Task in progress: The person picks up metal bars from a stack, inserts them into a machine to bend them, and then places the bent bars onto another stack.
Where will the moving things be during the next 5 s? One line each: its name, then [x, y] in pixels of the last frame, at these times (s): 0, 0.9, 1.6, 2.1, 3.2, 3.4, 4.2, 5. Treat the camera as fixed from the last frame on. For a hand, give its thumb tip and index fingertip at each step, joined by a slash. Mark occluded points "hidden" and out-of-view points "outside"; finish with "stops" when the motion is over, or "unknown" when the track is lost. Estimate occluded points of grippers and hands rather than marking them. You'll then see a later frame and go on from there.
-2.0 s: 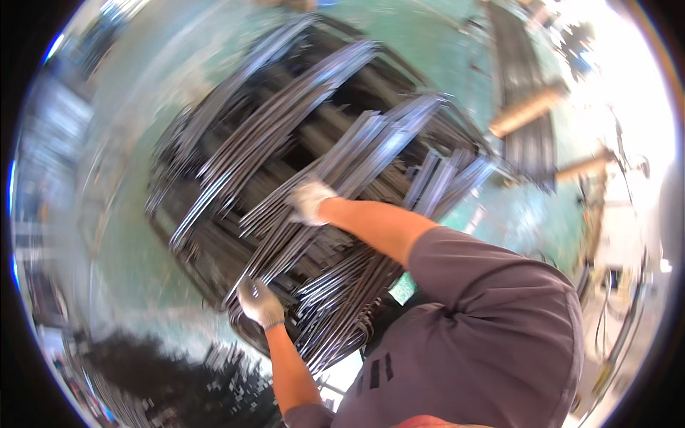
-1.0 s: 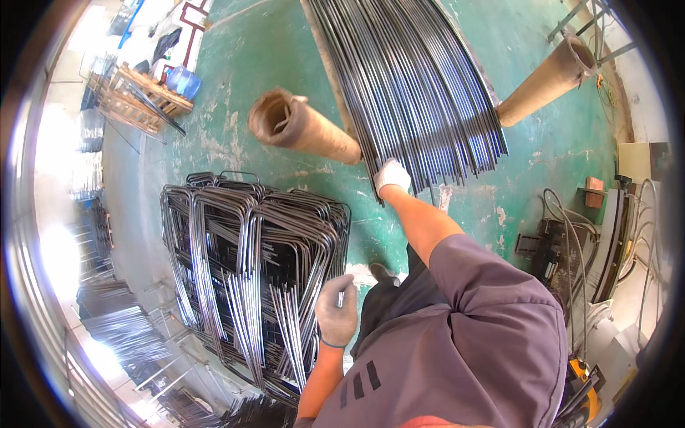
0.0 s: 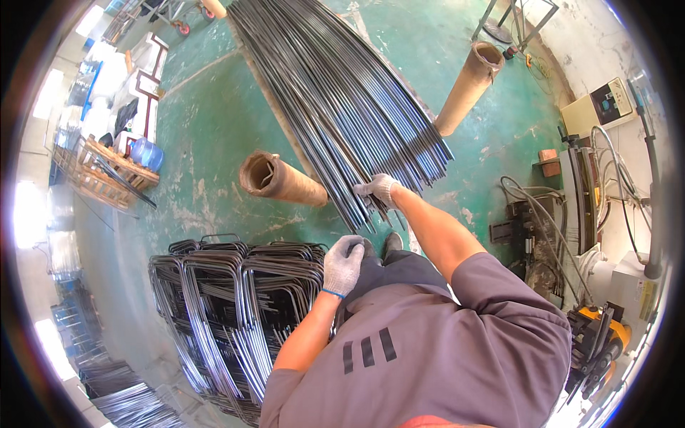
bundle of dark metal bars: [312, 116] [356, 186] [498, 285] [564, 301] [584, 330] [585, 326] [593, 334] [636, 311]
left hand: [360, 247]/[361, 242] [382, 191]/[387, 198] [551, 295]/[555, 290] [625, 259]/[625, 259] [618, 242]/[617, 250] [616, 256]/[615, 261] [612, 273]/[608, 277] [597, 123]/[596, 131]
right hand: [356, 186]/[362, 193] [468, 361]/[472, 366] [505, 368]/[506, 363] [551, 384]/[551, 379] [583, 356]/[581, 354] [584, 362]/[578, 358] [552, 364]/[548, 360] [496, 357]/[492, 354]

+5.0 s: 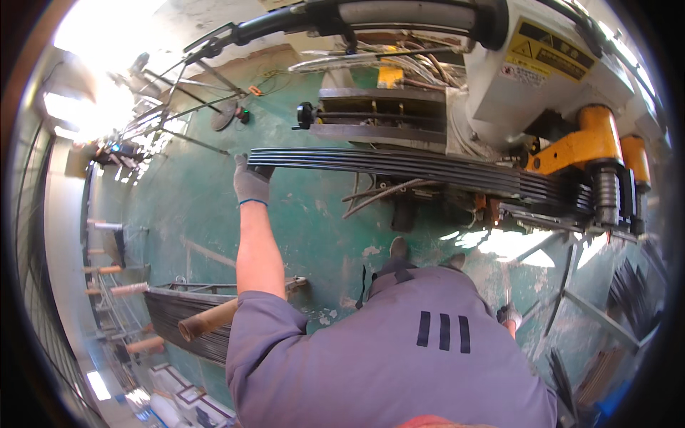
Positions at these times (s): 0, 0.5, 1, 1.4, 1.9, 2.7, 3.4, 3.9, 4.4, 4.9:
bundle of dark metal bars: [541, 186] [580, 184] [603, 202] [603, 202] [603, 202] [615, 203] [589, 187] [580, 183] [603, 196] [586, 182]
left hand: [236, 157]/[250, 151] [230, 163]/[248, 152] [374, 220]/[377, 209] [418, 203]/[417, 197] [427, 213]/[432, 216] [456, 163]/[472, 154] unknown
right hand: [509, 302]/[505, 302] [507, 282]/[504, 285] [525, 256]/[526, 261] [531, 259]/[526, 264] [510, 313]/[507, 318] [567, 248]/[564, 245] [615, 201]/[612, 192] [615, 187]/[612, 180] [628, 233]/[624, 231] unknown

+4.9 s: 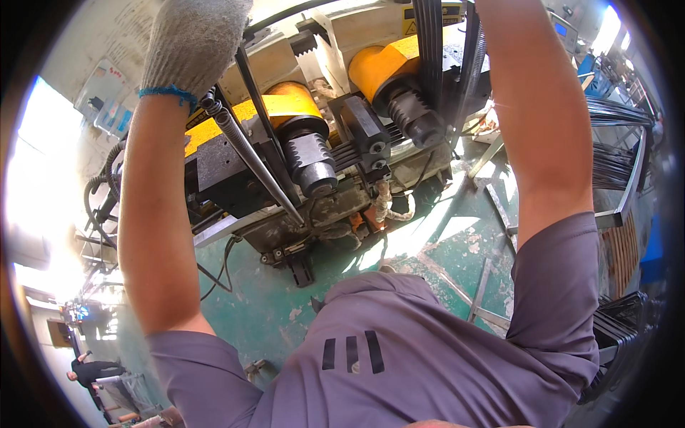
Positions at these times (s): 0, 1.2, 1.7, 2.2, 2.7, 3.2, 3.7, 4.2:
bundle of dark metal bars: [359, 152] [356, 157] [365, 153] [363, 162] [372, 298] [420, 365] [555, 402] outside
left hand: [235, 7]/[238, 12] outside outside outside/[186, 5] [224, 105]/[237, 126] [440, 339]/[461, 312] [534, 409]/[543, 399] outside
right hand: outside outside outside outside [475, 63]/[496, 55] [558, 407]/[551, 403] outside outside

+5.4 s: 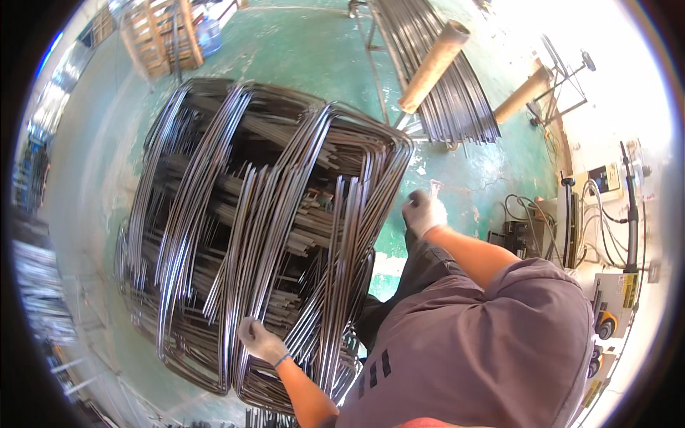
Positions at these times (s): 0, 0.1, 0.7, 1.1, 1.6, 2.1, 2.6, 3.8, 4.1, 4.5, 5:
bundle of dark metal bars: hidden hidden [390, 92] [393, 92] [427, 121] [423, 157] [514, 229] [542, 321] [542, 320] [543, 318] [549, 319]
left hand: [252, 320]/[252, 317] [277, 287]/[277, 283] [437, 129]/[437, 124] [441, 136]/[440, 133] [460, 121]/[460, 128] [506, 142]/[507, 145] [600, 207]/[601, 206] [602, 257]/[600, 264] [602, 239]/[601, 246] [602, 257]/[601, 264] [600, 265]/[597, 270]
right hand: [404, 204]/[412, 198] [434, 172]/[446, 166] [421, 128]/[426, 131] [435, 120]/[439, 130] [505, 191]/[507, 204] [513, 328]/[513, 329] [543, 329]/[544, 327] [573, 345]/[571, 347] [571, 346]/[571, 344] [577, 344]/[571, 344] [559, 344]/[554, 340]

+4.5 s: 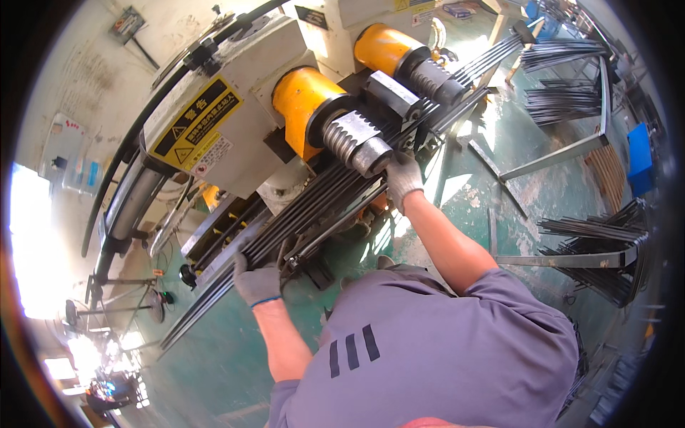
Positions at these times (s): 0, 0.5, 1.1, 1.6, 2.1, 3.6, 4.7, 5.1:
bundle of dark metal bars: [345, 173] [341, 178] [251, 256] [203, 296] [194, 313] [390, 129] stops
left hand: [233, 255]/[239, 242] [246, 248]/[252, 236] [185, 328]/[187, 314] [165, 350]/[168, 343] [167, 344]/[169, 333] [287, 269]/[290, 263] [234, 283]/[243, 271] [190, 280]/[195, 253]
right hand: [387, 153]/[385, 155] [407, 188]/[402, 194] [443, 234]/[443, 239] [431, 265]/[430, 269] [412, 252]/[412, 255] [430, 206]/[430, 213] [444, 226]/[445, 232] [430, 186]/[430, 185]

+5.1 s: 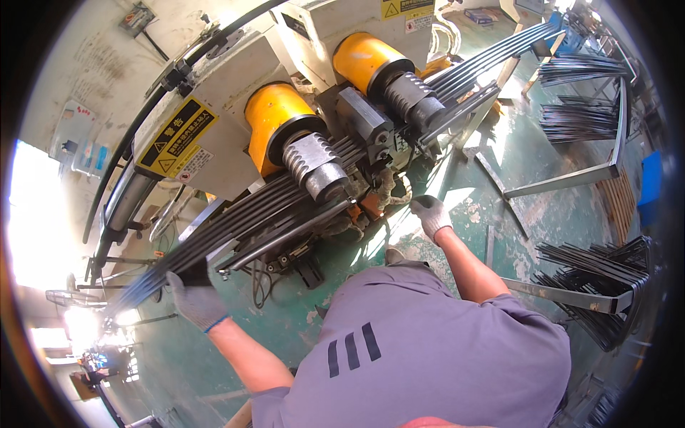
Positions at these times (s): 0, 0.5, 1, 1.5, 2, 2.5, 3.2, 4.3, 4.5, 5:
bundle of dark metal bars: [353, 148] [354, 147] [351, 149] [352, 149] [351, 150] [349, 150] [351, 153] [354, 163] [366, 179] [376, 282]
left hand: [167, 274]/[174, 251] [108, 185]/[113, 175] [220, 29]/[205, 35] outside outside outside [183, 9]/[179, 11] [184, 27]/[174, 24] [161, 24]/[163, 28] outside
right hand: [413, 204]/[415, 202] [399, 141]/[393, 136] [391, 121]/[385, 115] [384, 112]/[381, 108] [384, 114]/[378, 111] [382, 112]/[380, 107] [380, 123]/[379, 119] [379, 125]/[379, 120] [399, 151]/[395, 141] [414, 275]/[390, 258]

